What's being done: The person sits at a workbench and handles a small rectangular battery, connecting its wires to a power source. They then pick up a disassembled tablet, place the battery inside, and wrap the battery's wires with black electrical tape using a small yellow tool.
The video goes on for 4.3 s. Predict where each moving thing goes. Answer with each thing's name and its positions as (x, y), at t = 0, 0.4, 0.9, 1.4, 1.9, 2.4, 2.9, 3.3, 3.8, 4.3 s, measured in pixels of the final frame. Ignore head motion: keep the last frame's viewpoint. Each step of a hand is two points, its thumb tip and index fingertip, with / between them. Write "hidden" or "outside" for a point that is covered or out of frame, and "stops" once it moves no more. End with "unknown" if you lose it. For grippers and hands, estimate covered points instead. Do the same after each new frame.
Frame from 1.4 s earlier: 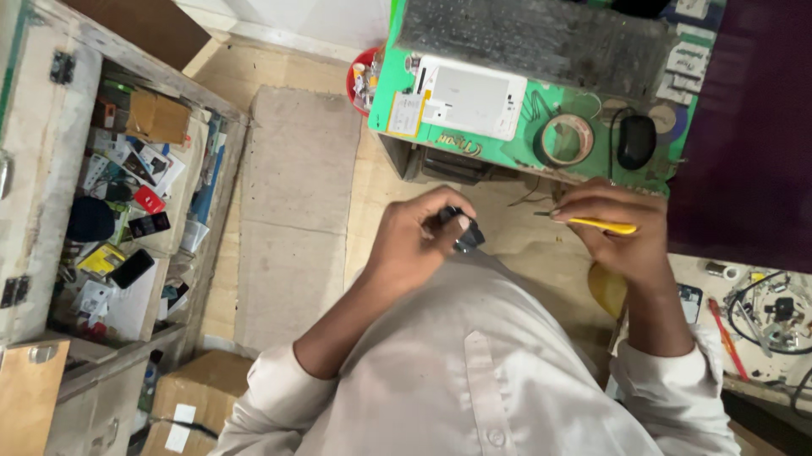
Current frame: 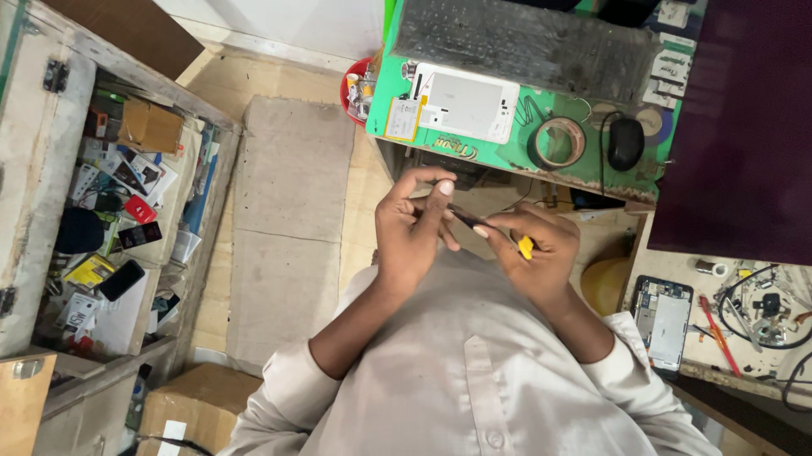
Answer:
yellow utility knife: (523, 244) (526, 250) (545, 210) (538, 206) (555, 196) (542, 204) (499, 176) (496, 172) stops
piece of black electrical tape: (467, 219) (480, 229) (479, 211) (476, 206) (469, 194) (466, 172) (471, 164) stops
small strip of black tape: (449, 205) (435, 174) (436, 144) (451, 151) (447, 148) (449, 147) (452, 144) (440, 145) (433, 142) (434, 143)
left hand: (449, 187)/(453, 180) (422, 170)/(428, 165) (453, 195)/(429, 144) (464, 203)/(441, 151) (458, 200)/(438, 150) (455, 173)/(441, 149) (461, 163)/(449, 142) (457, 167)/(436, 144) stops
right hand: (479, 229)/(488, 220) (481, 232)/(492, 226) (495, 213)/(501, 214) (494, 206)/(491, 205) (528, 188)/(518, 188) (520, 190)/(512, 186) (483, 164)/(484, 153) (482, 163)/(486, 154) (478, 163)/(481, 157) (476, 165)/(480, 161)

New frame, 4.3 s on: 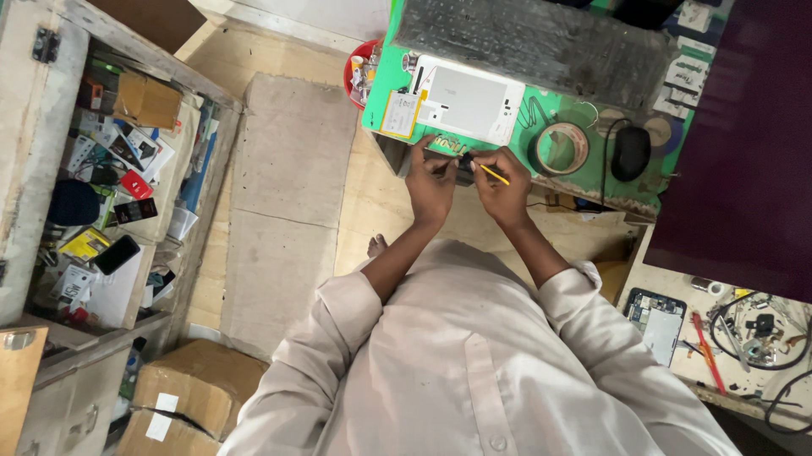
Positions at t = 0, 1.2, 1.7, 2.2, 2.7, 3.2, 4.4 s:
piece of black electrical tape: (464, 161) (463, 163) (464, 164) (464, 162) (465, 162) (468, 160) (439, 172)
small strip of black tape: (433, 138) (432, 137) (430, 141) (430, 139) (430, 141) (430, 139) (405, 144)
left hand: (456, 161)/(432, 136) (453, 161)/(431, 134) (453, 160)/(431, 136) (453, 160)/(430, 134) (452, 159)/(430, 135) (453, 160)/(431, 134) (428, 172)/(399, 143)

